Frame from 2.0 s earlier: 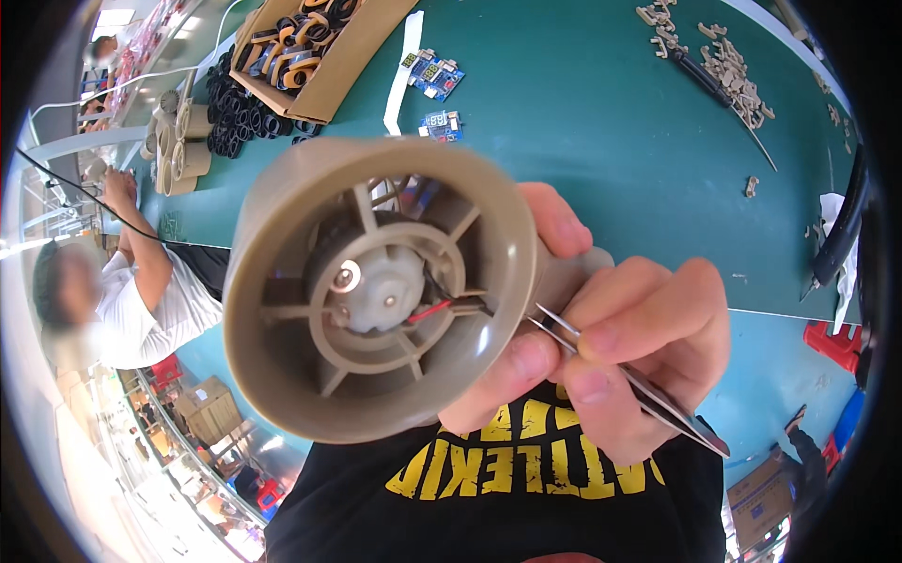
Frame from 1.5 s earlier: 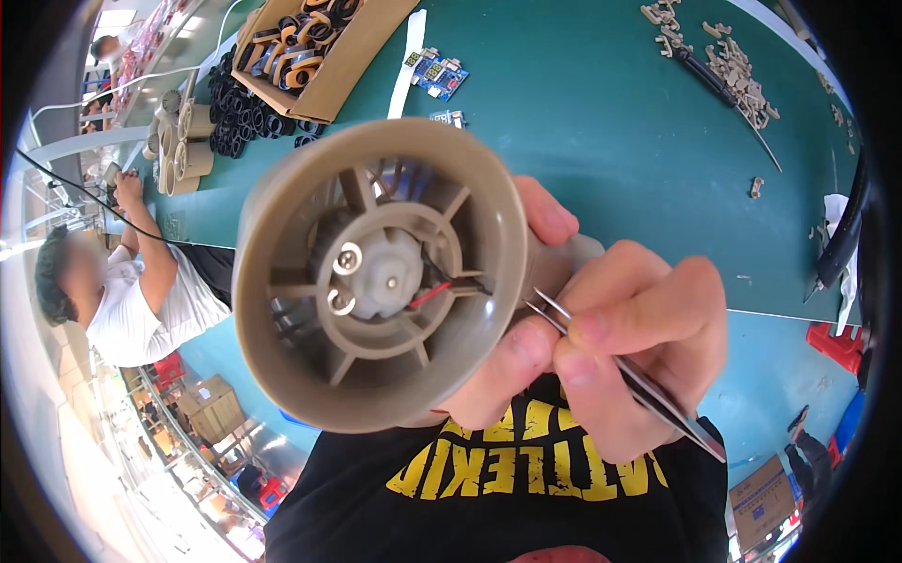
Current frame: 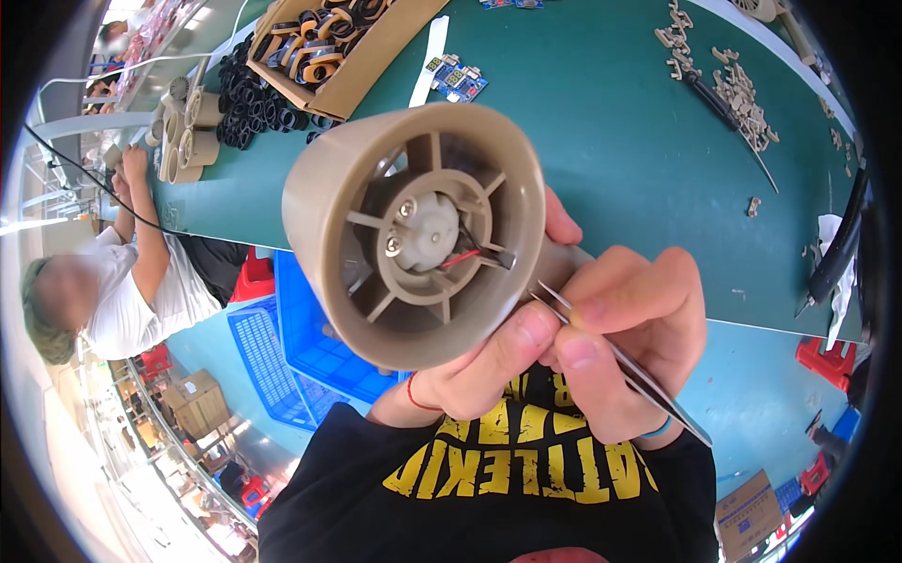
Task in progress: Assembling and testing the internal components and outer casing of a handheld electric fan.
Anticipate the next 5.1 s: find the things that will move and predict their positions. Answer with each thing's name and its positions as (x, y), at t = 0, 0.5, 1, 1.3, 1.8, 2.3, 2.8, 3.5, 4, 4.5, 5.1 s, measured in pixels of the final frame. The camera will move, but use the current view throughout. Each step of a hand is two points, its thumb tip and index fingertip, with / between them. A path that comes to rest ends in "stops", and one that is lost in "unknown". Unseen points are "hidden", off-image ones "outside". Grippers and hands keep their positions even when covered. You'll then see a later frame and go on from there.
beige handheld fan: (430, 242) (430, 235) (433, 251) (430, 254) (424, 281) (420, 257) (422, 246) (474, 161) (517, 140) (559, 151) (596, 164)
metal tweezers: (626, 366) (625, 357) (641, 354) (636, 359) (643, 350) (630, 363) (616, 364) (678, 315) (654, 172) stops
small beige switch cap: hidden hidden hidden hidden hidden hidden hidden hidden (562, 193) (611, 200) hidden
left hand: (548, 342)/(491, 165) (548, 330)/(493, 166) (548, 353)/(502, 169) (544, 345)/(493, 171) (555, 337)/(496, 176) (553, 324)/(487, 166) (540, 315)/(485, 165) (558, 237)/(529, 161) (565, 216)/(567, 126) (596, 252)/(608, 118) (620, 294)/(656, 153)
right hand: (559, 338)/(587, 316) (560, 330)/(594, 316) (577, 354)/(615, 307) (574, 363)/(613, 314) (570, 353)/(608, 303) (556, 332)/(596, 314) (548, 341)/(593, 313) (645, 248)/(658, 235) (707, 193)/(680, 130) (631, 219)/(640, 190) (804, 121)/(796, 103)

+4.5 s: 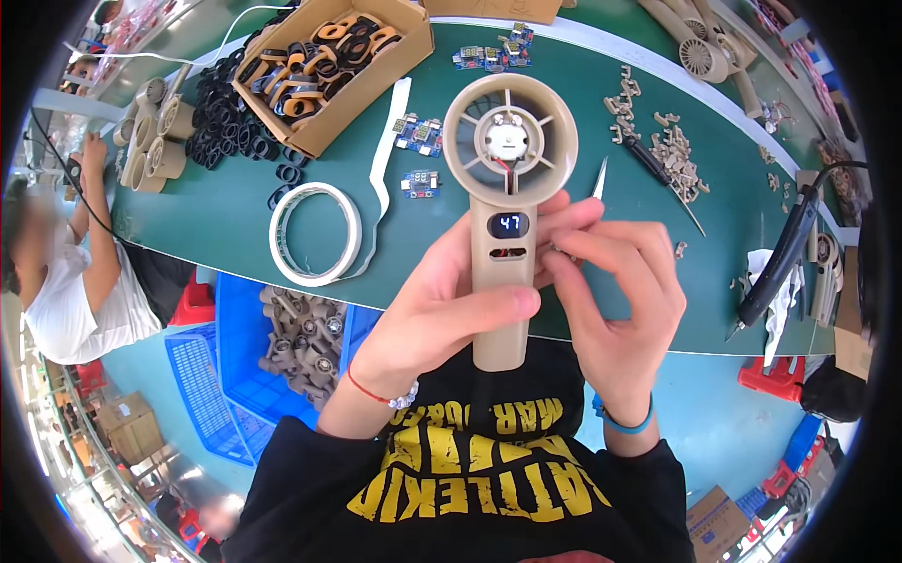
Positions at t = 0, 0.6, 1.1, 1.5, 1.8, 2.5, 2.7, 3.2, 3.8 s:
beige handheld fan: (506, 208) (537, 221) (528, 236) (507, 234) (501, 212) (522, 204) (519, 198) (520, 201) (526, 202)
small beige switch cap: hidden hidden hidden hidden hidden (723, 196) (589, 253) (546, 258) (546, 247)
left hand: (534, 292)/(550, 180) (554, 323)/(588, 210) (549, 353)/(603, 232) (516, 302)/(558, 267) (510, 264)/(537, 246) (536, 290)/(560, 205) (534, 292)/(554, 187) (536, 292)/(554, 188) (528, 299)/(554, 192)
right hand: (564, 265)/(572, 241) (735, 171)/(729, 156) (723, 158)/(721, 146) (718, 160)/(717, 147) (730, 168)/(730, 154) (723, 211)/(719, 197) (608, 265)/(600, 233) (568, 274)/(553, 243) (551, 272)/(555, 248)

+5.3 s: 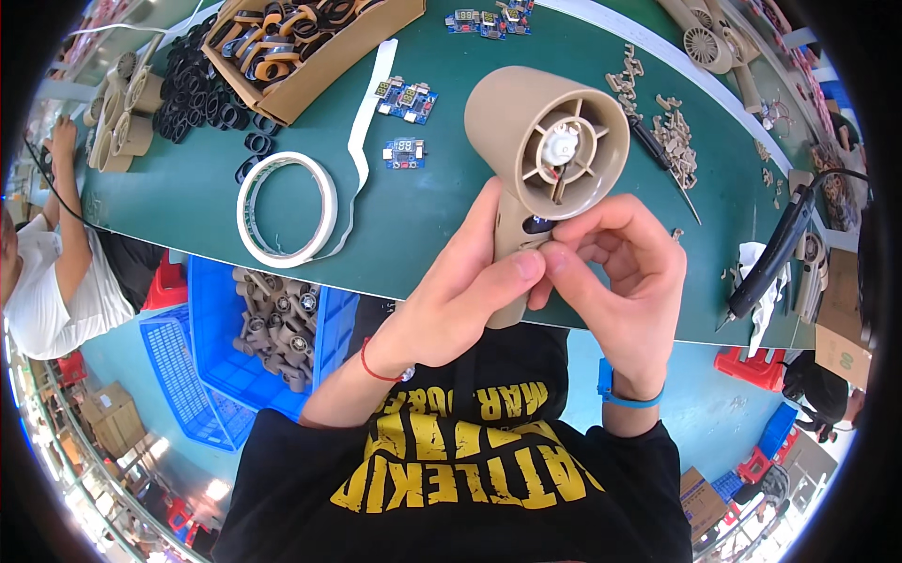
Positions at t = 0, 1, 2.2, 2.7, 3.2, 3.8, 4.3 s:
beige handheld fan: (537, 183) (539, 187) (522, 190) (511, 171) (132, 224) (120, 205) (131, 169)
left hand: (540, 257)/(550, 185) (536, 266)/(545, 176) (513, 226)/(545, 178) (516, 233)/(540, 164) (135, 234)/(161, 181) (115, 194)/(130, 173) (135, 183)/(157, 167)
right hand: (550, 255)/(562, 233) (541, 250)/(564, 208) (548, 259)/(553, 209) (581, 256)/(582, 223) (596, 228)/(584, 212) (584, 238)/(573, 220) (600, 230)/(587, 208)

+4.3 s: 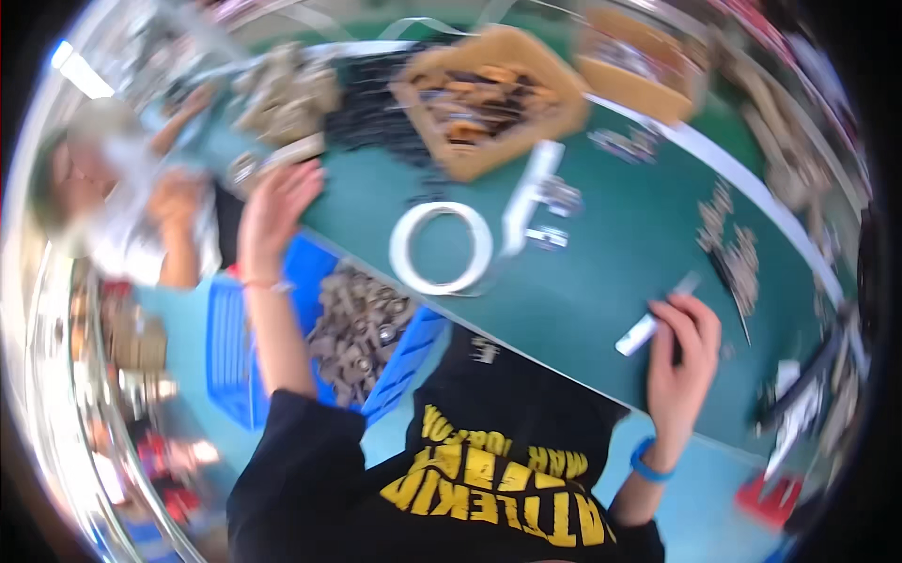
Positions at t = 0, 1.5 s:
right hand: (664, 328)/(658, 308) (665, 369)/(665, 354)

